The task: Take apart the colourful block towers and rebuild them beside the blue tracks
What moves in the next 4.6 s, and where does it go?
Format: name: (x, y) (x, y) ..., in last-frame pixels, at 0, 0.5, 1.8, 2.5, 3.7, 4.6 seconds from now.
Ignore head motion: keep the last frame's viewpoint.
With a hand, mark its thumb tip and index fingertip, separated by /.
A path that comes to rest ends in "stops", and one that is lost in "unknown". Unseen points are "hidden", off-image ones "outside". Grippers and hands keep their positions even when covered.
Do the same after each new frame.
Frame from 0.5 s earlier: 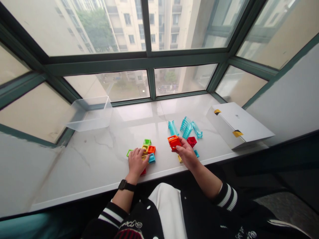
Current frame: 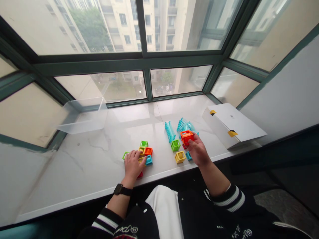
orange cube block: (187, 138) hidden (199, 144) stops

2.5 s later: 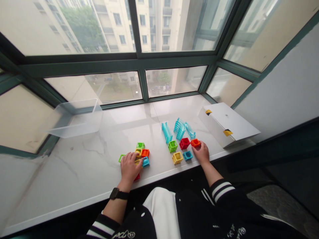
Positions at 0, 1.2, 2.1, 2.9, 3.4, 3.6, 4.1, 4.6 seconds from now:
red cube block: (138, 178) (138, 178) (138, 178) (138, 178) (138, 175) (140, 174) (143, 173) (155, 158)
right hand: (193, 146)/(198, 141) (193, 146)/(198, 141) (195, 140)/(196, 135) (142, 190)/(136, 180) (143, 185)/(138, 178) (145, 183)/(140, 176) (148, 178)/(146, 174) (161, 162)/(158, 154)

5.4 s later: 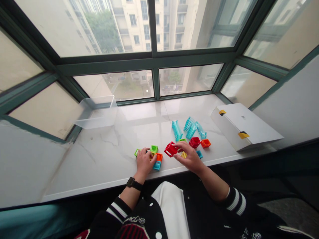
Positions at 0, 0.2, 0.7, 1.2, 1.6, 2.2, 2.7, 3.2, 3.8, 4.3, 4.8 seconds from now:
red cube block: (171, 150) (170, 151) (169, 152) (167, 153) (167, 154) (168, 157) (173, 158) (203, 138) (198, 138) stops
left hand: (155, 155)/(152, 158) (155, 155)/(152, 160) (141, 149)/(142, 147) (161, 155)/(160, 147) (168, 159)/(167, 150) (165, 158)/(169, 152) (168, 159)/(173, 157) (155, 153)/(155, 149) stops
right hand: (174, 155)/(173, 147) (173, 155)/(172, 148) (172, 157)/(170, 149) (170, 159)/(168, 152) (171, 159)/(167, 154) (171, 161)/(168, 148) (173, 162)/(170, 152) (200, 142)/(201, 133) (199, 142)/(194, 134) (197, 143)/(194, 133) (194, 143)/(194, 133)

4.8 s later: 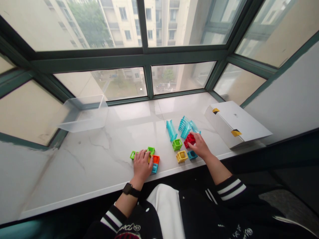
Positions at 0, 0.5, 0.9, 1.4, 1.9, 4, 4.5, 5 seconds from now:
left hand: (151, 157)/(151, 152) (151, 157)/(151, 152) (151, 157)/(151, 152) (151, 157)/(151, 152) (152, 157)/(151, 152) (151, 157)/(151, 152) (150, 156)/(151, 152) (140, 156)/(140, 152)

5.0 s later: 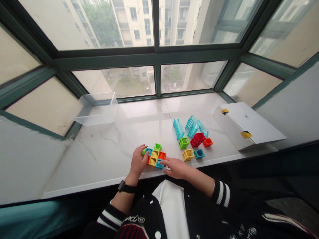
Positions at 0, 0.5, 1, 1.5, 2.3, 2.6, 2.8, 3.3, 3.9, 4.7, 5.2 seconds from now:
blue cube block: (160, 164) (160, 163) (164, 164) (168, 149) (168, 154) (169, 154) (175, 151) (209, 149) (203, 151) stops
left hand: (147, 151)/(147, 147) (159, 153)/(157, 145) (159, 152)/(156, 145) (156, 152)/(158, 145) (166, 158)/(164, 151) (168, 157)/(165, 151) (161, 150)/(163, 149) (161, 151)/(161, 146) stops
right hand: (165, 172)/(159, 166) (164, 173)/(161, 168) (169, 167)/(168, 167) (172, 153)/(174, 153) (169, 160)/(168, 147) (168, 159)/(169, 145) (172, 156)/(175, 143) (203, 153)/(211, 142) (198, 154)/(204, 145) (197, 156)/(201, 147) (197, 155)/(201, 147)

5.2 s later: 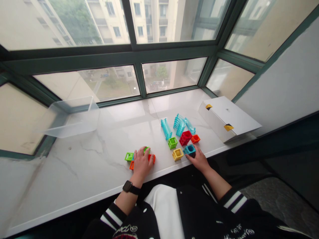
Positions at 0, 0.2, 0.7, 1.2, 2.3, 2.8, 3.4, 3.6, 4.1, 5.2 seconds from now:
left hand: (151, 155)/(150, 149) (151, 155)/(150, 149) (151, 155)/(150, 149) (151, 155)/(151, 149) (151, 155)/(151, 149) (152, 155)/(151, 149) (150, 154)/(151, 149) (143, 153)/(145, 148) (130, 166)/(129, 159) (140, 170)/(139, 170)
right hand: (186, 154)/(190, 145) (186, 154)/(191, 145) (186, 155)/(189, 145) (186, 154)/(190, 145) (186, 153)/(190, 145) (186, 153)/(191, 145) (198, 160)/(196, 146) (206, 151)/(202, 140) (153, 166)/(143, 159) (146, 170)/(142, 158)

